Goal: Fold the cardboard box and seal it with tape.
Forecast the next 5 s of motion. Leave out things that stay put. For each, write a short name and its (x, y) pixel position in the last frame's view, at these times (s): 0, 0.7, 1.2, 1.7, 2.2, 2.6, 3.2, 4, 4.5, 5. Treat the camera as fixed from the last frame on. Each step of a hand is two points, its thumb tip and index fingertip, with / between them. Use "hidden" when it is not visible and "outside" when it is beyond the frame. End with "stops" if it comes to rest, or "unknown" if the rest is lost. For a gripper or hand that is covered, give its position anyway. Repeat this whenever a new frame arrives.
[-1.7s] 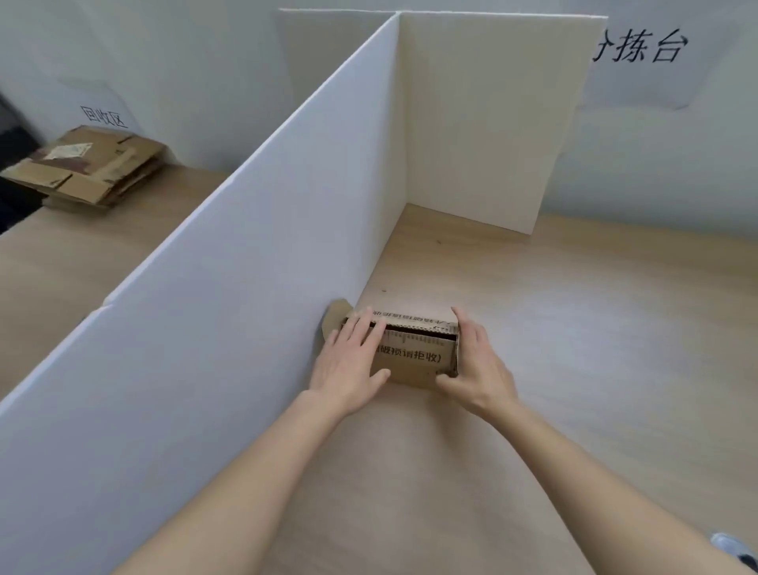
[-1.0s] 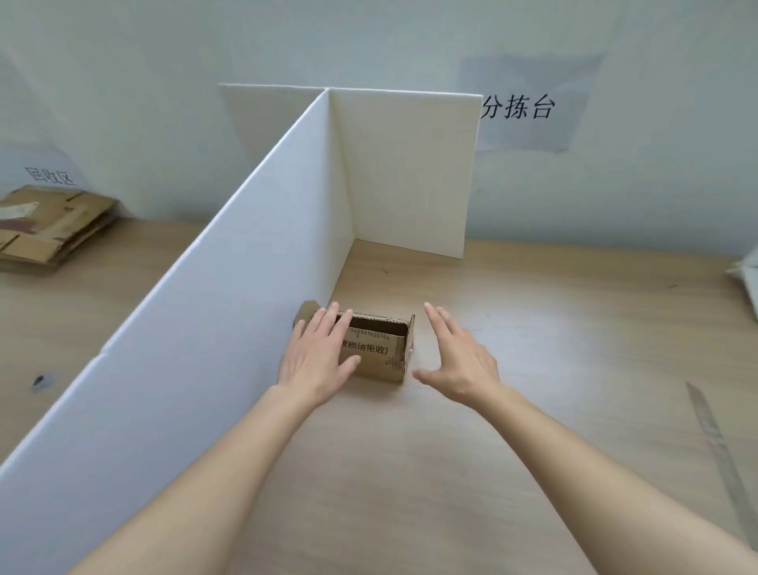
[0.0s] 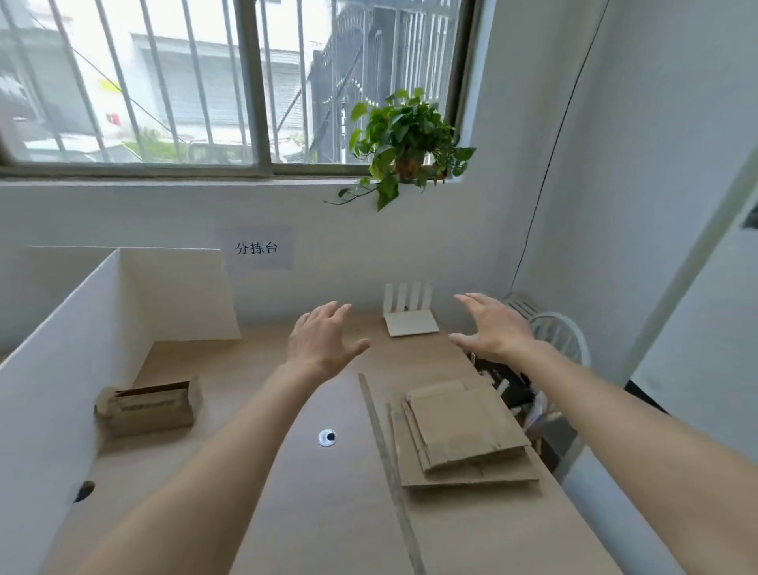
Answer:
plain brown cardboard box: (462, 423) (468, 417) (462, 414) (508, 423) (566, 535) (570, 537) (567, 540) (559, 533) (560, 548) (559, 557)
left hand: (369, 336)/(347, 298) (461, 420)/(431, 399) (464, 421)/(427, 396) (502, 434)/(454, 393) (530, 533)/(495, 511) (539, 543)/(522, 514) (552, 537)/(532, 537) outside/(506, 520) outside/(504, 511) outside/(504, 518)
right hand: (448, 334)/(458, 292) (498, 418)/(507, 392) (488, 413)/(504, 391) (541, 448)/(544, 388) (591, 561)/(583, 495) (586, 496)/(592, 491) (583, 559)/(563, 521) (574, 554)/(559, 498) (572, 569)/(553, 511) (560, 554)/(546, 508)

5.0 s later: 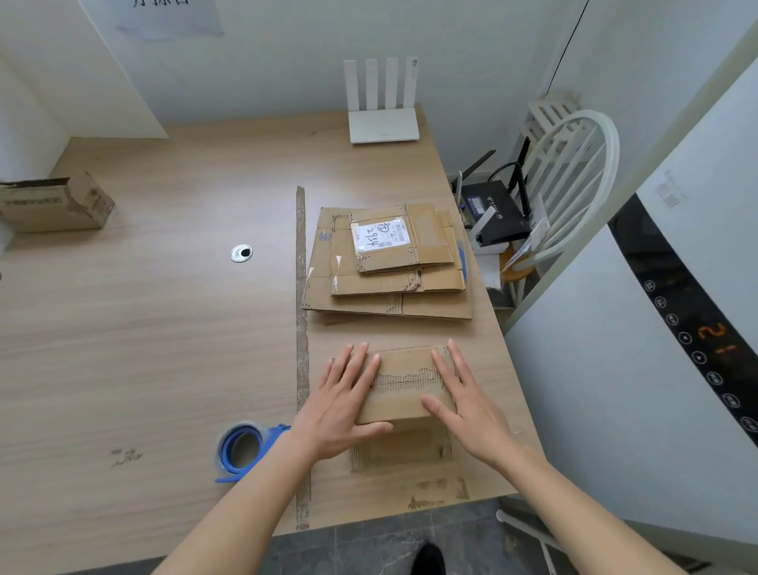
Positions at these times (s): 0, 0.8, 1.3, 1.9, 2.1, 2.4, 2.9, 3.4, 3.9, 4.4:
plain brown cardboard box: (402, 403) (384, 419) (395, 418) (445, 419) stops
blue tape dispenser: (249, 451) (258, 449) (327, 385) (402, 383) (404, 379) (402, 382) (390, 390) (401, 390) (401, 393) (403, 399)
left hand: (390, 423)/(375, 352) (287, 463)/(264, 424) (357, 380)/(350, 346) (414, 381)/(406, 350) (413, 380)/(407, 348) (416, 380)/(403, 337) (414, 380)/(390, 355) (428, 373)/(398, 353) (425, 374)/(397, 355) (426, 389)/(401, 358)
right hand: (420, 397)/(431, 348) (416, 394)/(434, 349) (417, 397)/(434, 351) (423, 379)/(420, 341) (420, 369)/(418, 365) (440, 368)/(440, 373) (470, 365)/(466, 369) (474, 369)/(471, 371) (476, 376)/(470, 378) (469, 382)/(480, 384)

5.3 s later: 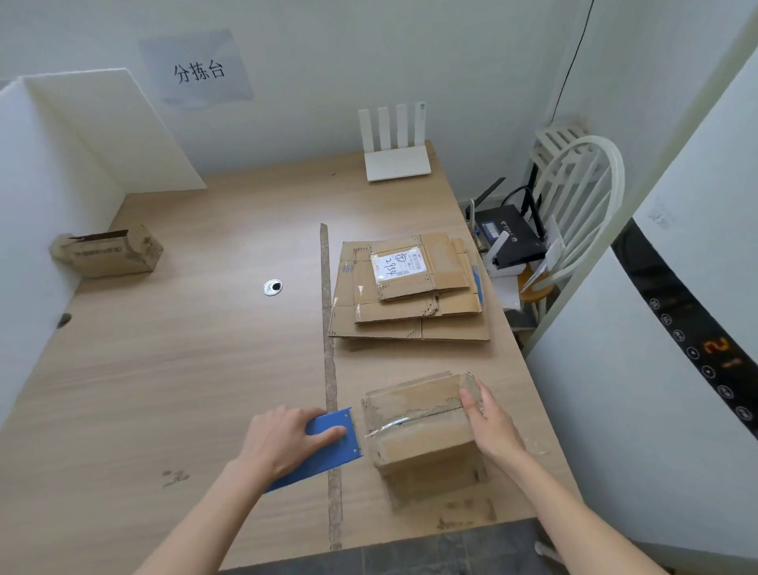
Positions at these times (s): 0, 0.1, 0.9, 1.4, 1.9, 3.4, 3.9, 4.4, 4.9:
plain brown cardboard box: (423, 435) (420, 434) (415, 432) (414, 435) (414, 437) (406, 444) (407, 444) (406, 442) (400, 435)
blue tape dispenser: (315, 448) (309, 449) (308, 442) (307, 446) (307, 447) (304, 445) (279, 448) (273, 460) (273, 460)
left hand: (341, 426)/(327, 420) (337, 430)/(329, 420) (334, 423)/(326, 423) (328, 428)/(329, 423) (330, 432)/(328, 426) (343, 455)/(321, 431) (290, 491)/(274, 452) (370, 413)/(345, 391) (410, 417)/(394, 382)
right hand: (463, 386)/(472, 376) (462, 386)/(472, 376) (461, 386)/(469, 375) (456, 391)/(467, 379) (457, 390)/(466, 380) (451, 396)/(464, 385) (452, 397)/(465, 385) (453, 398)/(459, 397) (422, 410)/(436, 374)

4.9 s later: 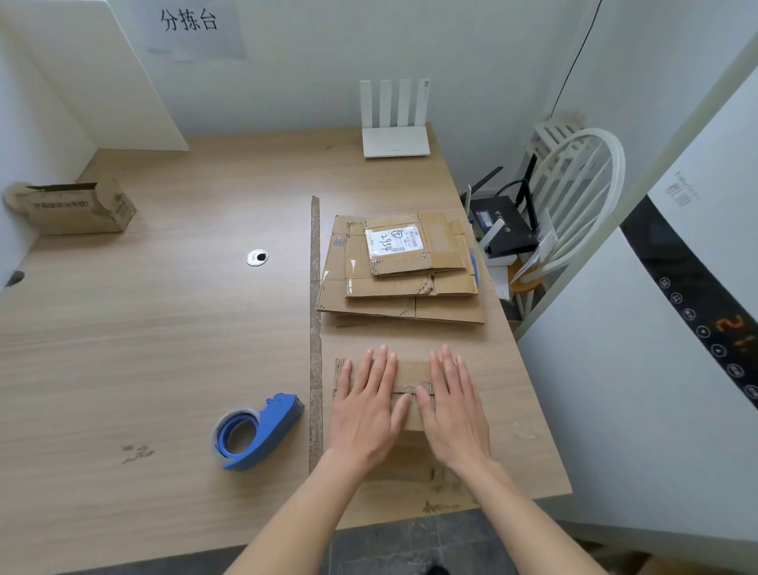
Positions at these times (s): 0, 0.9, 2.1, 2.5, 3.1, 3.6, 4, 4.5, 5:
plain brown cardboard box: (397, 409) (381, 397) (381, 419) (381, 419) (381, 419) (383, 405) (387, 400) (379, 398) (378, 397)
blue tape dispenser: (256, 432) (256, 432) (263, 407) (275, 475) (267, 461) (308, 443) (303, 448) (248, 473) (278, 448)
left hand: (406, 393)/(390, 356) (329, 395)/(319, 365) (296, 425)/(305, 354) (312, 475)/(317, 411) (316, 448)/(311, 411) (344, 430)/(317, 415) (339, 439)/(330, 405) (294, 458)/(294, 422) (327, 440)/(299, 431)
right hand: (420, 386)/(436, 349) (385, 449)/(390, 391) (325, 374)/(319, 358) (412, 431)/(410, 430) (445, 439)/(446, 438) (426, 436)/(449, 414) (369, 409)/(436, 381) (368, 415)/(431, 379) (365, 415)/(429, 380)

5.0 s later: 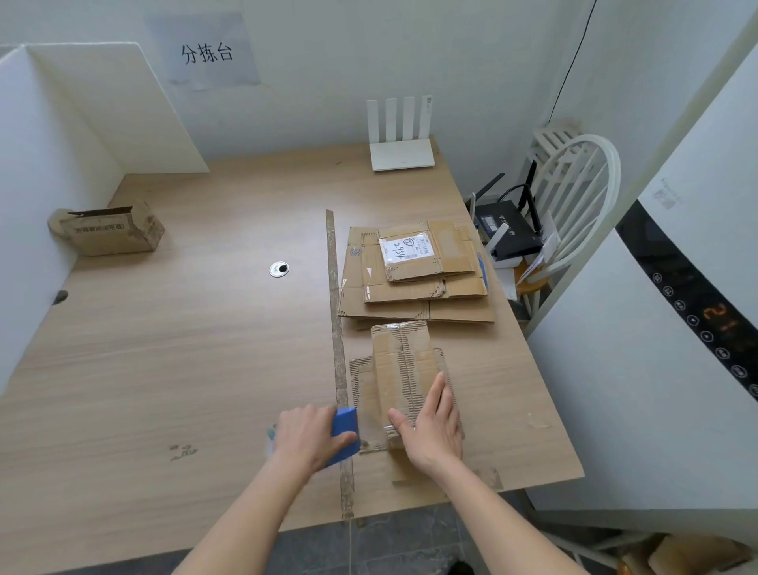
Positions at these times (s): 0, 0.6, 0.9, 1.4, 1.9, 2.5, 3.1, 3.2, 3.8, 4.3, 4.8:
plain brown cardboard box: (403, 389) (405, 390) (401, 388) (409, 382) (412, 382) (411, 377) (415, 379) (414, 388) (426, 400) (405, 403) (395, 391)
blue tape dispenser: (317, 436) (309, 445) (271, 442) (274, 449) stops
left hand: (358, 430)/(331, 424) (362, 415)/(346, 414) (288, 451)/(282, 410) (395, 396)/(377, 380) (404, 415)/(391, 367) (406, 426)/(408, 380) (400, 386)/(395, 346) (404, 405)/(413, 349) (443, 418)/(400, 386) (408, 433)/(398, 388) (366, 420)/(352, 385)
right hand: (391, 406)/(448, 373) (394, 409)/(451, 374) (391, 407)/(448, 371) (428, 402)/(429, 387) (427, 415)/(447, 364) (416, 424)/(420, 378) (430, 415)/(445, 374) (441, 423)/(446, 380) (474, 392)/(475, 362) (418, 390)/(419, 359) (408, 389)/(409, 357)

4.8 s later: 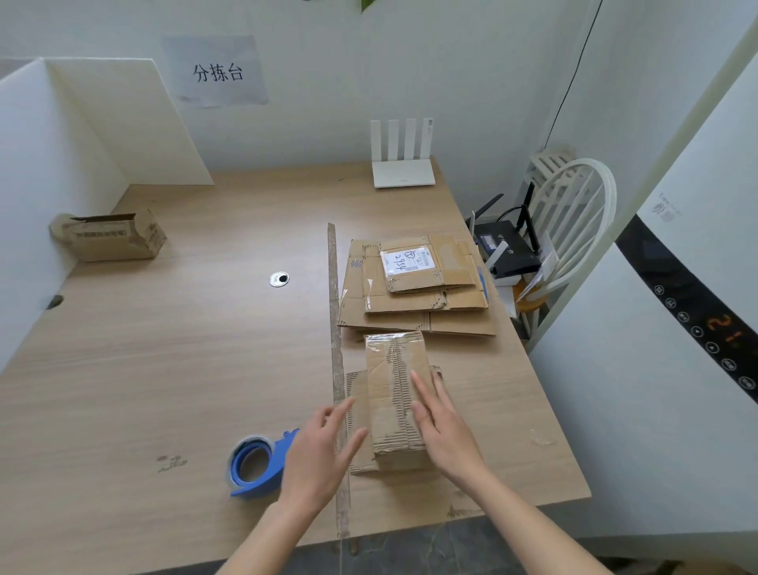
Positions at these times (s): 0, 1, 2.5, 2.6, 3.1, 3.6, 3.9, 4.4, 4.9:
plain brown cardboard box: (396, 402) (401, 403) (401, 403) (401, 403) (407, 396) stops
blue tape dispenser: (261, 464) (286, 427) (339, 455) (341, 451) (350, 444) (321, 437) (291, 447) (297, 454) (297, 454)
left hand: (365, 430)/(351, 394) (312, 425)/(311, 378) (366, 437)/(338, 434) (371, 432)/(341, 430) (378, 428)/(348, 426) (349, 456)/(339, 422) (314, 465)/(306, 431) (404, 439)/(393, 393) (402, 457)/(406, 408)
right hand: (410, 398)/(410, 366) (325, 382)/(324, 363) (446, 439)/(445, 433) (443, 440)/(455, 425) (397, 417)/(445, 385) (375, 437)/(442, 387) (365, 440)/(436, 387) (425, 431)/(424, 384) (425, 456)/(420, 406)

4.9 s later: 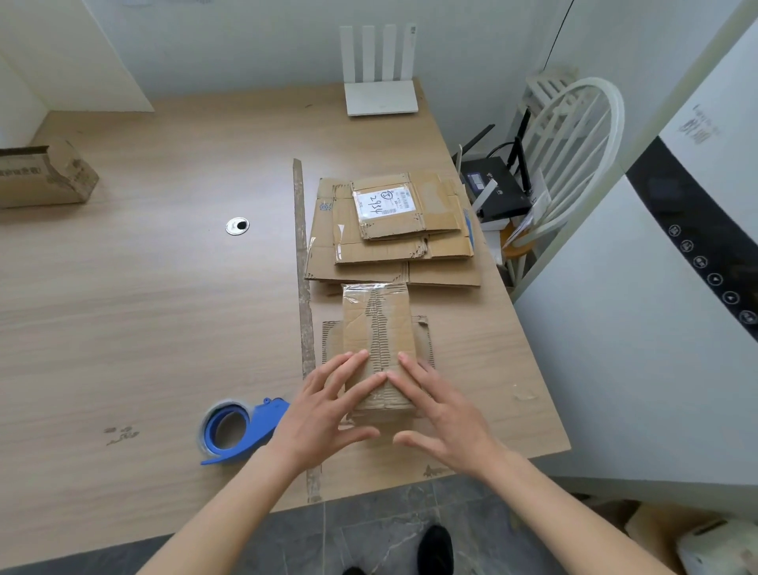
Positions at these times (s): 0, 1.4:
plain brown cardboard box: (378, 351) (383, 200)
left hand: (374, 423)/(379, 370) (354, 294)/(342, 204)
right hand: (400, 422)/(393, 368) (461, 127)/(427, 216)

